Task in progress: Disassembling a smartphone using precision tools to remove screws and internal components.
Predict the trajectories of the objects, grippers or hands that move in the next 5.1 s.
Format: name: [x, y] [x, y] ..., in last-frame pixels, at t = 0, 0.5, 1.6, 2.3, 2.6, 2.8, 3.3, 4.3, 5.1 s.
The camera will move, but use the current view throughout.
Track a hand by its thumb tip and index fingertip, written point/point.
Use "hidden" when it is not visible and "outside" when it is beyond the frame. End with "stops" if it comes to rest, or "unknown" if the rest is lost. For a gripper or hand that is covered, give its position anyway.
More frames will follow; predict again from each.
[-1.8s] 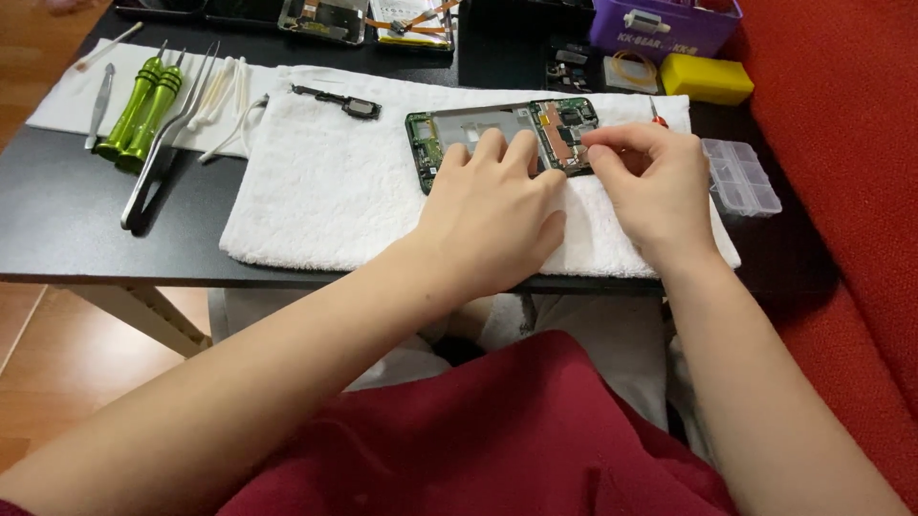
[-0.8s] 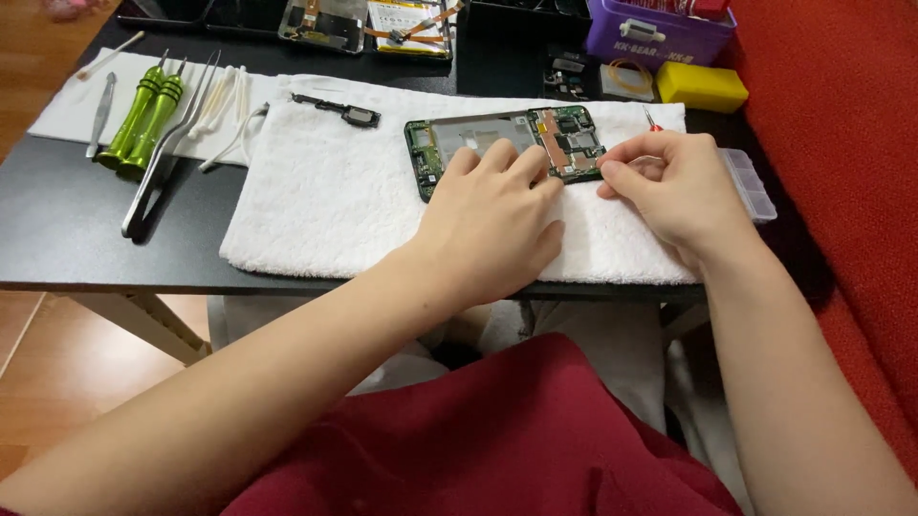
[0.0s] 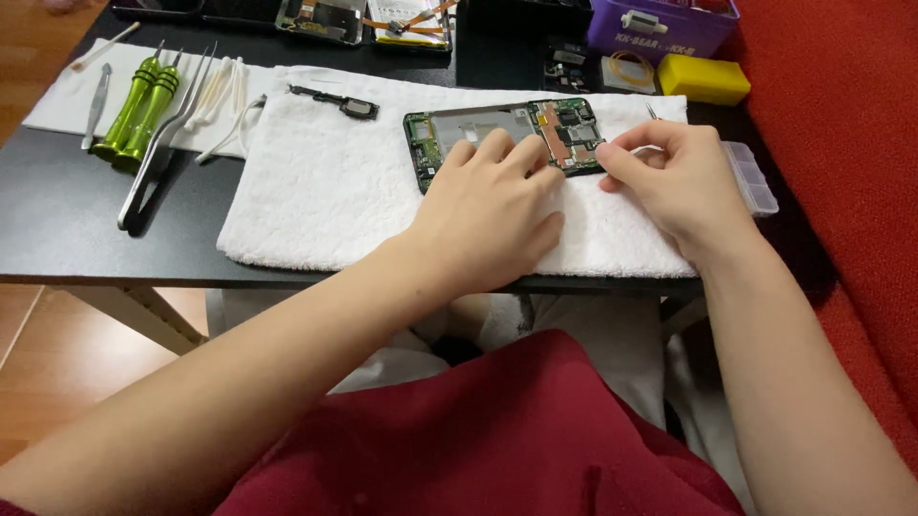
left hand: [557, 213]/[540, 189] [558, 216]/[543, 186] [560, 205]/[553, 181] [569, 207]/[556, 179] [581, 208]/[558, 187] [579, 206]/[559, 187] [576, 204]/[560, 177] [577, 203]/[566, 171] [590, 211]/[584, 163]

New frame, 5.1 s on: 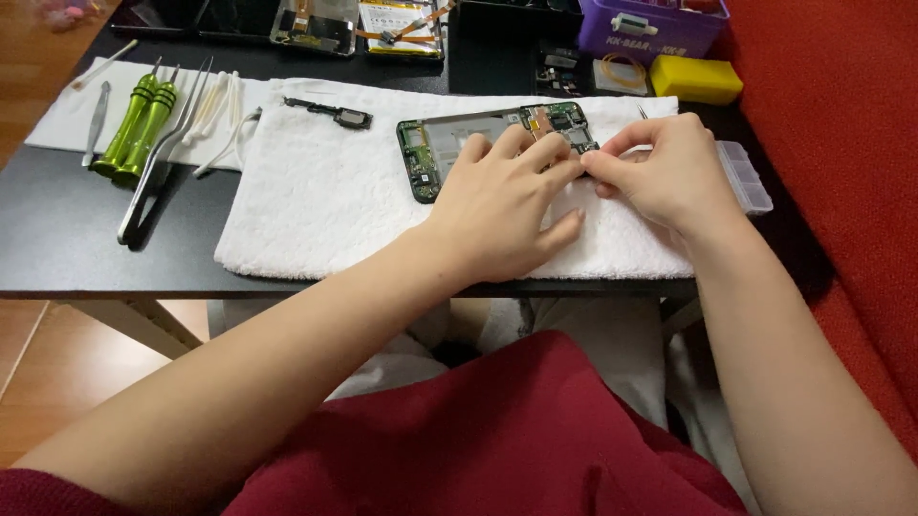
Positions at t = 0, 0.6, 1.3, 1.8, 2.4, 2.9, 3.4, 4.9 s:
left hand: [583, 215]/[576, 167] [575, 216]/[566, 176] [586, 228]/[574, 186] [582, 219]/[565, 184] [552, 202]/[560, 178] [552, 208]/[567, 178] [556, 209]/[567, 181] [566, 216]/[570, 175]

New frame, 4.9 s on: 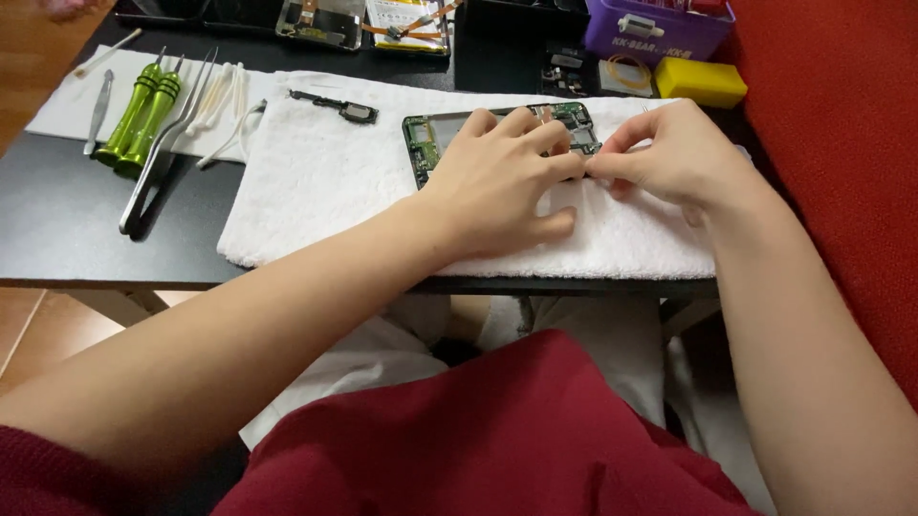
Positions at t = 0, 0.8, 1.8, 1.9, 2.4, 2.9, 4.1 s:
left hand: [569, 215]/[574, 174] [574, 216]/[576, 173] [568, 218]/[585, 166] [570, 220]/[583, 169] [515, 168]/[551, 170] [466, 166]/[490, 160] [545, 155]/[564, 103]
right hand: [591, 170]/[598, 179] [588, 166]/[602, 176] [581, 166]/[605, 178] [585, 167]/[603, 178] [583, 171]/[602, 178] [585, 171]/[601, 172] [586, 172]/[611, 165]

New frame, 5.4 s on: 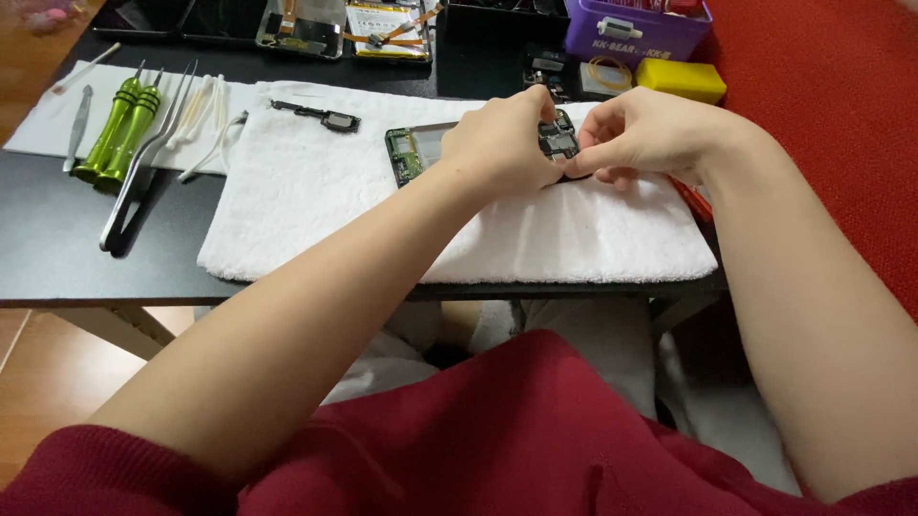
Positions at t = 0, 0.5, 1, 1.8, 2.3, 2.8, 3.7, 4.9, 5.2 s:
left hand: [569, 167]/[545, 122] [562, 170]/[546, 124] [574, 174]/[547, 123] [556, 175]/[551, 136] [560, 179]/[550, 129] [559, 163]/[559, 130] [553, 179]/[567, 180] [551, 178]/[570, 178] [545, 177]/[566, 173]
right hand: [563, 174]/[594, 166] [573, 172]/[588, 170] [570, 175]/[590, 170] [580, 173]/[588, 169] [587, 178]/[587, 167] [584, 178]/[589, 171] [598, 178]/[592, 163] [621, 175]/[589, 167] [619, 176]/[585, 165]

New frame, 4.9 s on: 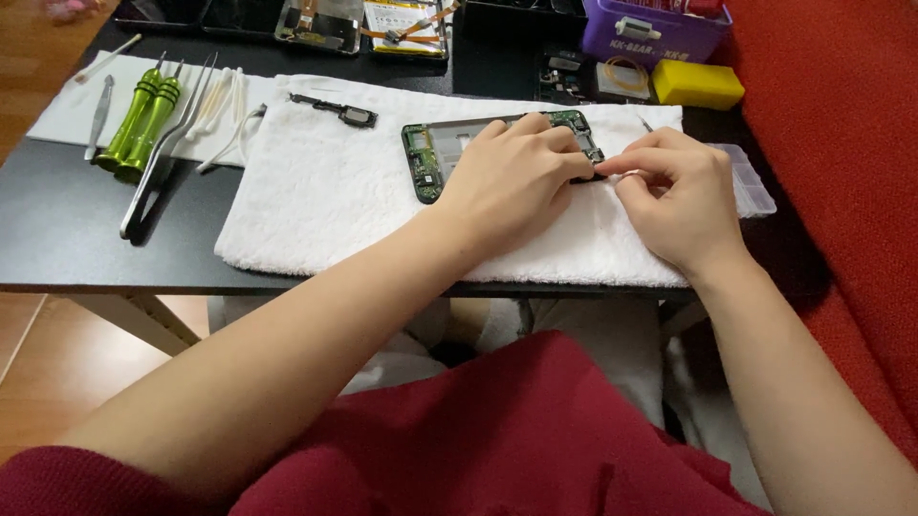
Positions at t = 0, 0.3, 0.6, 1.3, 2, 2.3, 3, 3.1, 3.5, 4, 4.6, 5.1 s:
left hand: [565, 179]/[585, 179] [560, 178]/[581, 175] [561, 180]/[583, 174] [547, 158]/[558, 149] [517, 150]/[544, 132] [531, 154]/[547, 136] [562, 175]/[586, 178] [565, 177]/[590, 177] [562, 188]/[576, 182] stops
right hand: [636, 177]/[603, 168] [634, 178]/[599, 166] [635, 175]/[611, 156] [599, 178]/[600, 178] [606, 168]/[610, 180] [602, 163]/[610, 177] [597, 169]/[640, 169] [596, 168]/[636, 171] [596, 168]/[623, 192] [614, 183]/[601, 177] [614, 180]/[601, 176] [608, 177]/[598, 176]

